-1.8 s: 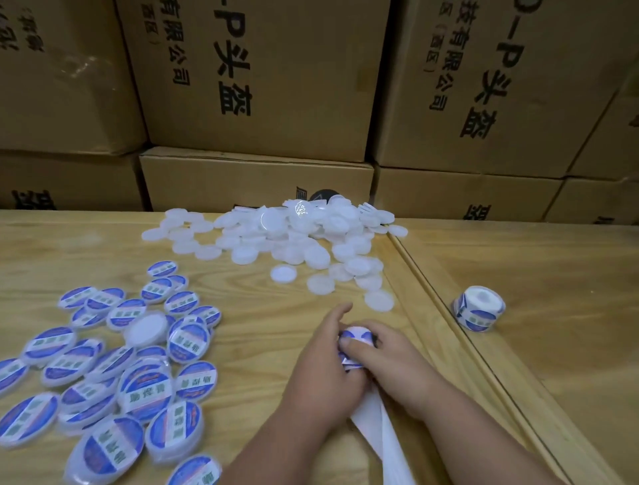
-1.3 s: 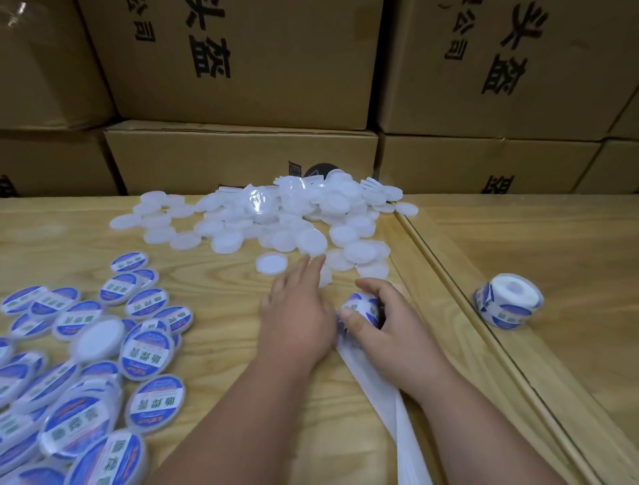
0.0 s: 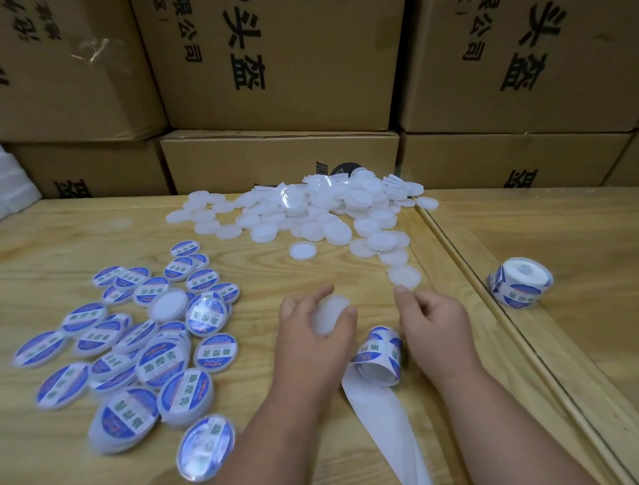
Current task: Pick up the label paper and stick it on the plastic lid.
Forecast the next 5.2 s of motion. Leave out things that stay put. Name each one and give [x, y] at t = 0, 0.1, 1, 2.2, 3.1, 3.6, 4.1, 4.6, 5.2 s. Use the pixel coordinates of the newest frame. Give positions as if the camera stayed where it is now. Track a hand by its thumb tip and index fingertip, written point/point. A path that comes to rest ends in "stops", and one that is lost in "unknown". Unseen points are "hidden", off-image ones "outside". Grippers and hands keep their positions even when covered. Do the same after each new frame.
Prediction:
label roll with trailing backing strip: [379, 356] [379, 356] [362, 344] [341, 278] [342, 270] [334, 269] stops
white plastic lid: [330, 314] [319, 323] [302, 297] [312, 284] [284, 275] [301, 278] [300, 283] [300, 277] [302, 283]
round blue label sticker: hidden hidden hidden [342, 276] [320, 270] [338, 278] [340, 270] [335, 275] [348, 246]
left hand: [351, 309]/[338, 286] [342, 316]/[331, 296] [326, 291]/[320, 296] [340, 280]/[329, 268] [304, 273]/[300, 258] [322, 279]/[322, 264] [317, 256]/[321, 266] [328, 276]/[323, 262] [318, 268]/[325, 267]
right hand: [398, 287]/[412, 326] [387, 296]/[403, 329] [364, 341]/[363, 325] [345, 292]/[350, 295] [355, 289]/[357, 272] [353, 283]/[354, 282] [357, 274]/[358, 273] [351, 276]/[349, 283] [360, 255]/[357, 262]

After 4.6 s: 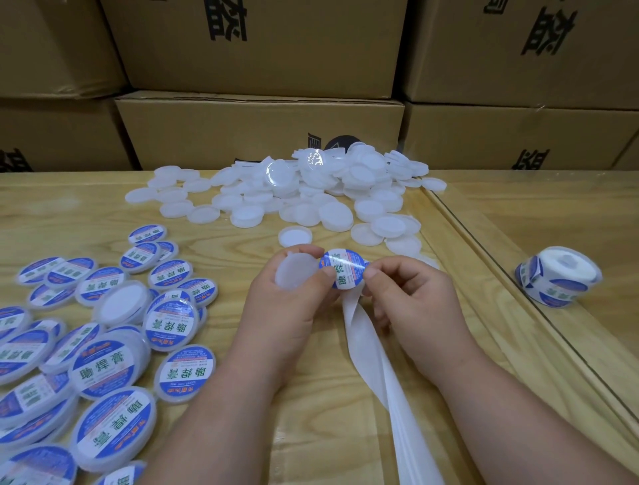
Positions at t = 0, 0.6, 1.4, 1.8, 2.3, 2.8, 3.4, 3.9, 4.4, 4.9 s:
label roll with trailing backing strip: [351, 298] [351, 298] [351, 298] [351, 298] [351, 298] [351, 298] [351, 298] [351, 298] [355, 274] [360, 278]
white plastic lid: [297, 272] [299, 280] [308, 274] [311, 276] [311, 276] [274, 267] [216, 260] [223, 267] stops
round blue label sticker: [342, 269] [363, 231] [316, 275] [313, 276] [314, 275] [274, 267] [216, 259] [223, 266] stops
white plastic lid: [429, 263] [429, 263] [429, 263] [429, 263] [429, 263] [429, 263] [429, 263] [429, 263] [418, 261] [385, 262]
left hand: [333, 271]/[327, 253] [321, 260]/[329, 259] [293, 247]/[319, 239] [299, 262]/[322, 244] [307, 268]/[328, 244] [303, 258]/[277, 229] [202, 261]/[221, 253] [187, 260]/[122, 258] [342, 296]/[364, 267] [348, 297]/[367, 277]
right hand: [362, 270]/[362, 280] [378, 244]/[377, 253] [337, 280]/[330, 291] [333, 281]/[328, 289] [334, 281]/[331, 288] [341, 272]/[338, 282] [342, 274]/[336, 285] [339, 276]/[334, 287] [396, 248]/[389, 252] [422, 258]/[415, 262]

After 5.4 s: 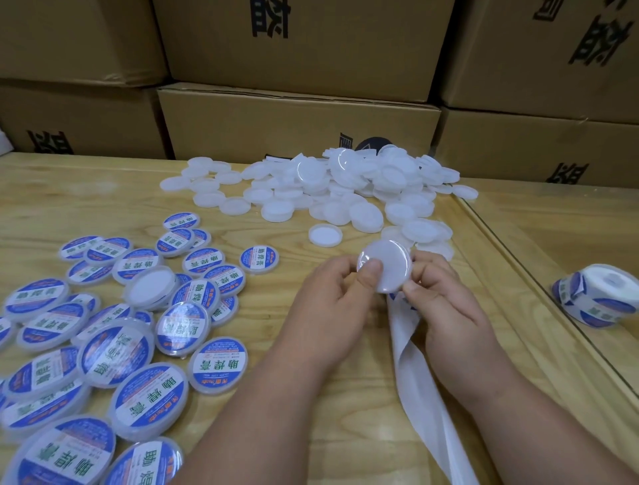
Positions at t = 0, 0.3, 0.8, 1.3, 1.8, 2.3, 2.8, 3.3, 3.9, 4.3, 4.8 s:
label roll with trailing backing strip: [401, 303] [394, 286] [392, 287] [407, 272] [402, 270] [409, 252] [410, 269] [401, 274] stops
white plastic lid: [384, 265] [351, 260] [343, 271] [363, 292] [351, 282] [324, 270] [332, 273] [343, 286] [357, 277] [364, 280] [360, 275]
round blue label sticker: hidden hidden hidden hidden [385, 289] [363, 257] [371, 265] [390, 259] [366, 283] [367, 283] [362, 276]
left hand: [379, 259]/[384, 280] [356, 256]/[347, 266] [365, 259]/[370, 237] [396, 294]/[396, 281] [380, 279]/[383, 270] [343, 267]/[347, 234] [351, 272]/[364, 246] [335, 261]/[362, 246] [362, 265]/[386, 248] [361, 282]/[388, 258] [361, 286]/[382, 254]
right hand: [404, 285]/[380, 287] [396, 301]/[424, 284] [386, 303]/[414, 339] [400, 282]/[392, 285] [381, 294]/[376, 289] [409, 295]/[400, 284] [397, 281]/[391, 276] [402, 276]/[405, 276] [382, 292]/[377, 302] [382, 287]/[375, 296] [384, 283]/[374, 287]

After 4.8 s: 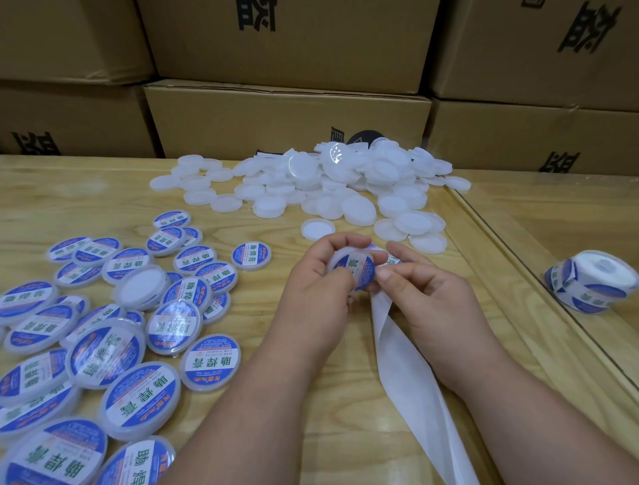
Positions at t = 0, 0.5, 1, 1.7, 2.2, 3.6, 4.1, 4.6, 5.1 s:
label roll with trailing backing strip: [383, 259] [383, 259] [351, 262] [380, 267] [399, 271] [402, 266] [404, 269] [405, 280] [381, 269]
white plastic lid: [351, 268] [304, 255] [212, 252] [193, 262] stops
round blue label sticker: [353, 269] [303, 254] [212, 251] [193, 261] stops
plastic lid with blue label: [318, 229] [318, 229] [318, 229] [318, 229] [327, 228] [144, 291] stops
white plastic lid: [359, 211] [359, 211] [359, 211] [359, 211] [359, 211] [367, 211] [352, 218] [336, 275] [329, 269]
left hand: [353, 278]/[373, 246] [275, 234]/[305, 226] [231, 250]/[160, 239] [336, 255]/[318, 216] [330, 220]/[328, 221] [381, 220]/[373, 182] [360, 225]/[361, 190] [362, 266]/[364, 247] [350, 259]/[365, 236]
right hand: [377, 275]/[366, 279] [388, 270]/[380, 259] [388, 272]/[379, 262] [385, 281]/[379, 272] [379, 282]/[373, 272] [379, 284]/[372, 276] [379, 280]/[382, 262] [369, 280]/[406, 253] [370, 278]/[393, 257]

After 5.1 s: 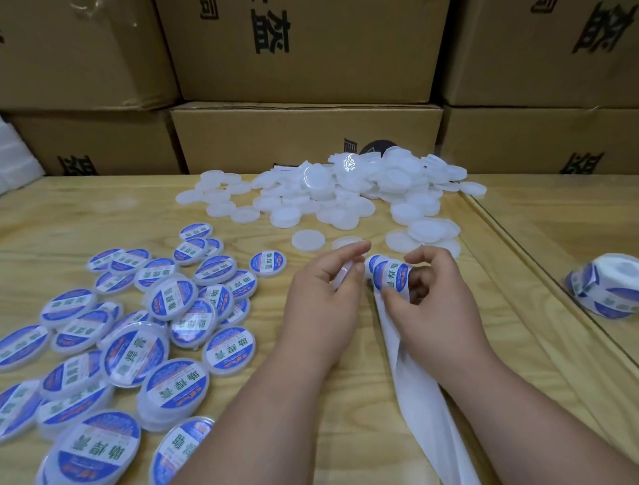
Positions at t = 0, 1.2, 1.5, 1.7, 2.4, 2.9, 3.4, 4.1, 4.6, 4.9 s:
label roll with trailing backing strip: [388, 274] [385, 263] [387, 265] [386, 266] [387, 262] [391, 256] [397, 274] [384, 285] stops
white plastic lid: [341, 275] [351, 279] [353, 280] [352, 281] [353, 282] [327, 271] [331, 272] [335, 274] [344, 285] [337, 278]
round blue label sticker: hidden hidden hidden hidden [390, 267] [364, 252] [377, 258] [383, 262] [382, 257] [401, 257]
left hand: [362, 265]/[376, 243] [378, 275]/[383, 260] [389, 273]/[383, 264] [383, 271]/[382, 268] [387, 272]/[387, 266] [346, 255]/[344, 243] [353, 262]/[370, 252] [357, 264]/[376, 258] [336, 252]/[360, 234] [315, 262]/[332, 242]
right hand: [383, 284]/[404, 263] [393, 268]/[386, 278] [389, 278]/[378, 277] [388, 279]/[377, 280] [386, 276]/[382, 279] [398, 284]/[400, 262] [392, 274]/[398, 259] [397, 272]/[400, 254] [395, 270]/[400, 277] [420, 267]/[407, 271]

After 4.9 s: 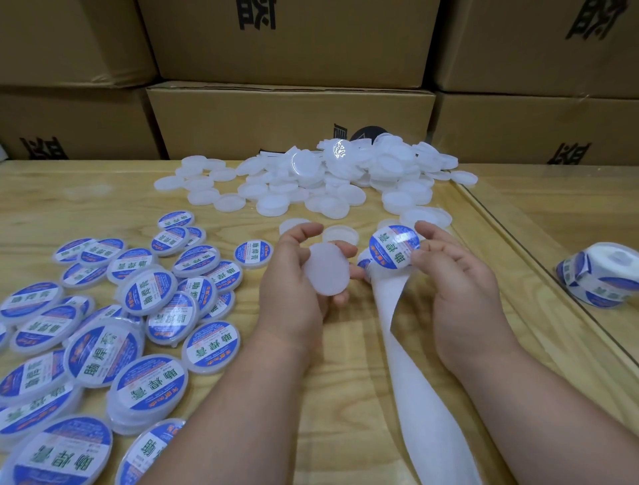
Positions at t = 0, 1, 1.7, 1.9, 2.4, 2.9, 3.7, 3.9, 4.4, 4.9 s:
label roll with trailing backing strip: [379, 269] [379, 269] [379, 269] [377, 296] [378, 293] [379, 295] [402, 286] [389, 279] [392, 269] [374, 263]
white plastic lid: [326, 268] [353, 263] [340, 258] [328, 254] [230, 250] [217, 259] stops
round blue label sticker: [393, 246] [355, 262] [340, 257] [328, 253] [230, 249] [217, 258] stops
white plastic lid: [340, 235] [340, 235] [340, 235] [340, 235] [340, 235] [340, 235] [359, 258] [356, 254] [350, 245] [332, 272]
left hand: [303, 252]/[322, 230] [343, 252]/[365, 232] [349, 267]/[348, 230] [343, 253]/[328, 225] [239, 237]/[183, 234] [360, 271]/[381, 253] [355, 269]/[353, 244] [350, 260]/[353, 257] [348, 242]/[346, 255] [359, 254]/[344, 248]
right hand: [414, 256]/[402, 261] [375, 266]/[364, 275] [386, 257]/[380, 258] [376, 274]/[374, 262] [370, 281]/[367, 269] [382, 268]/[382, 257] [380, 289]/[398, 261] [370, 287]/[385, 250] [368, 279]/[393, 254] [372, 265]/[376, 266]

